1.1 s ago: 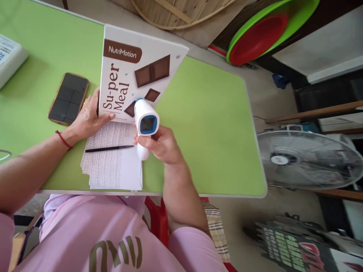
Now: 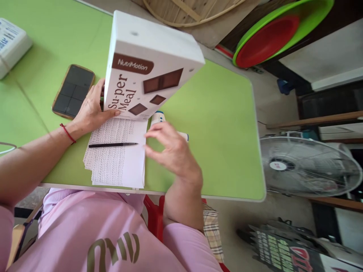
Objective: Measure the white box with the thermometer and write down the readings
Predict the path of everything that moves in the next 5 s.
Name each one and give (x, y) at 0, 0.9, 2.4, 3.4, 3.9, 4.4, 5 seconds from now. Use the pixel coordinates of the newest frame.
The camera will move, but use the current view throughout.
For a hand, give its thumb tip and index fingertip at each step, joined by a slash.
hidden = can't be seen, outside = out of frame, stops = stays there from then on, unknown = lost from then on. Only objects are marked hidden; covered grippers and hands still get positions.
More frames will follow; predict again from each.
black pen: (113, 144) (122, 135) (161, 130) stops
left hand: (123, 113)/(115, 84) (121, 113)/(114, 87) (118, 116)/(115, 91) stops
right hand: (142, 142)/(139, 134) (130, 137)/(128, 136) (138, 124)/(138, 129) (139, 124)/(140, 128) (139, 124)/(140, 129) stops

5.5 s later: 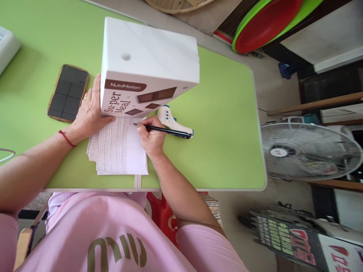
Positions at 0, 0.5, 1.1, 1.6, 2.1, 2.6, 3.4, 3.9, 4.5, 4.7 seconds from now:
white Super Meal box: (147, 68) (147, 68) (146, 68) (143, 65) (139, 63) (136, 62) stops
white and blue infrared thermometer: (172, 122) (172, 122) (172, 122) (172, 122) (165, 120) (153, 120) (141, 120) stops
black pen: (162, 130) (162, 130) (153, 143) (120, 140) (112, 142) stops
left hand: (118, 118)/(113, 93) (118, 118)/(113, 92) (119, 118)/(111, 90) (117, 113)/(107, 79) (115, 106)/(108, 78) (112, 103)/(108, 85) (114, 103)/(111, 88) (115, 107)/(109, 87) stops
right hand: (140, 124)/(140, 128) (140, 123)/(141, 128) (143, 125)/(141, 125) (143, 133)/(132, 130) (166, 130)/(167, 120) (140, 134)/(141, 132) (131, 129)/(130, 132) stops

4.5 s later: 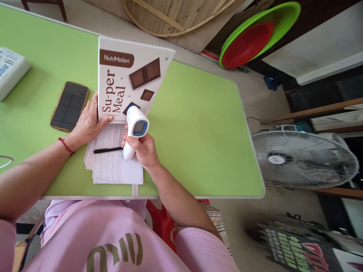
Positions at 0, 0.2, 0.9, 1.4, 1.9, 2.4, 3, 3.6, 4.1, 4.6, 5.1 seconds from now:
white Super Meal box: (131, 79) (131, 78) (131, 78) (136, 84) (136, 84) (138, 86) (138, 86) (138, 86) (138, 83) stops
white and blue infrared thermometer: (135, 130) (135, 130) (137, 130) (163, 119) (158, 124) (164, 128) stops
black pen: (110, 150) (110, 150) (110, 150) (110, 150) (110, 150) (115, 148) (172, 146) (156, 139) (159, 139) (153, 138) (152, 138)
left hand: (115, 119)/(108, 99) (114, 118)/(107, 99) (114, 119)/(107, 97) (115, 122)/(111, 99) (116, 127)/(108, 99) (120, 129)/(105, 91) (119, 118)/(92, 98) (110, 115)/(89, 121) (118, 126)/(102, 129) (120, 146)/(120, 136) (119, 145)/(121, 136)
right hand: (125, 137)/(126, 139) (125, 137)/(126, 139) (127, 137)/(128, 139) (157, 127)/(163, 120) (158, 133)/(162, 119) (127, 147)/(126, 149) (147, 135)/(150, 136) (132, 134)/(136, 134) (135, 131)/(138, 132) (134, 132)/(135, 137) (132, 133)/(135, 137)

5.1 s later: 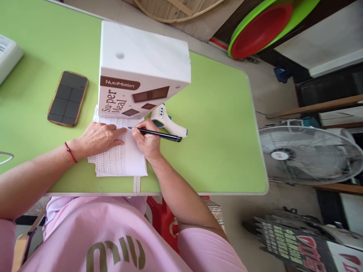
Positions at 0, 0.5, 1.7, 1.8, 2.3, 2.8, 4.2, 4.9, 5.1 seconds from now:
black pen: (155, 134) (157, 134) (157, 134) (158, 134) (160, 133) (159, 133) (129, 155) (119, 151) (119, 151)
left hand: (120, 141)/(122, 131) (120, 141)/(121, 131) (119, 141)/(121, 131) (120, 141)/(121, 132) (119, 141)/(121, 131) (119, 141)/(121, 131) (118, 138)/(120, 132) (102, 107)/(89, 86) (112, 118)/(107, 92)
right hand: (134, 127)/(136, 132) (135, 127)/(137, 132) (136, 127)/(139, 131) (136, 127)/(139, 132) (138, 126)/(140, 131) (138, 127)/(140, 132) (142, 136)/(134, 138) (149, 124)/(154, 109) (137, 130)/(149, 102)

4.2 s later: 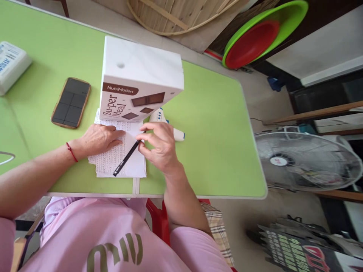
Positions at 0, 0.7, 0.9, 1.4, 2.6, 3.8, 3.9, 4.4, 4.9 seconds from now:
white and blue infrared thermometer: (167, 125) (167, 125) (167, 125) (167, 125) (143, 132) stops
black pen: (129, 154) (120, 150) stops
left hand: (118, 140)/(121, 135) (104, 110)/(92, 91) (113, 121)/(109, 96) (118, 121)/(106, 89) (118, 115)/(109, 94) (118, 117)/(110, 93) (118, 117)/(110, 93) (119, 117)/(110, 93) (117, 120)/(109, 101)
right hand: (141, 138)/(134, 140) (148, 127)/(153, 113) (137, 133)/(148, 107) unknown

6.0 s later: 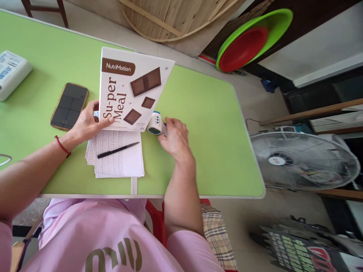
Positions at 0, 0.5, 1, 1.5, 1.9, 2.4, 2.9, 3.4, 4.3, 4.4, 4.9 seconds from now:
white Super Meal box: (133, 88) (136, 81) (130, 84) (132, 86) (132, 86) (136, 85) (138, 91) (132, 87) (136, 86) (136, 83) (136, 83)
white and blue infrared thermometer: (157, 125) (164, 128) stops
black pen: (118, 150) (118, 150) (118, 150) (118, 150) (173, 147) (153, 136) (164, 135) (157, 133) (156, 133) (157, 130) (155, 133)
left hand: (114, 123)/(106, 106) (115, 121)/(110, 105) (109, 119)/(100, 99) (104, 123)/(94, 104) (104, 122)/(99, 100) (108, 117)/(94, 120) (111, 125)/(101, 117) (104, 122)/(103, 101) (103, 126)/(105, 97) stops
right hand: (162, 132)/(161, 119) (138, 134)/(142, 113) (131, 132)/(134, 116) (132, 145)/(125, 144) (140, 138)/(142, 139) (132, 132)/(133, 134) (141, 131)/(142, 125) (136, 134)/(134, 113) (135, 134)/(135, 112) stops

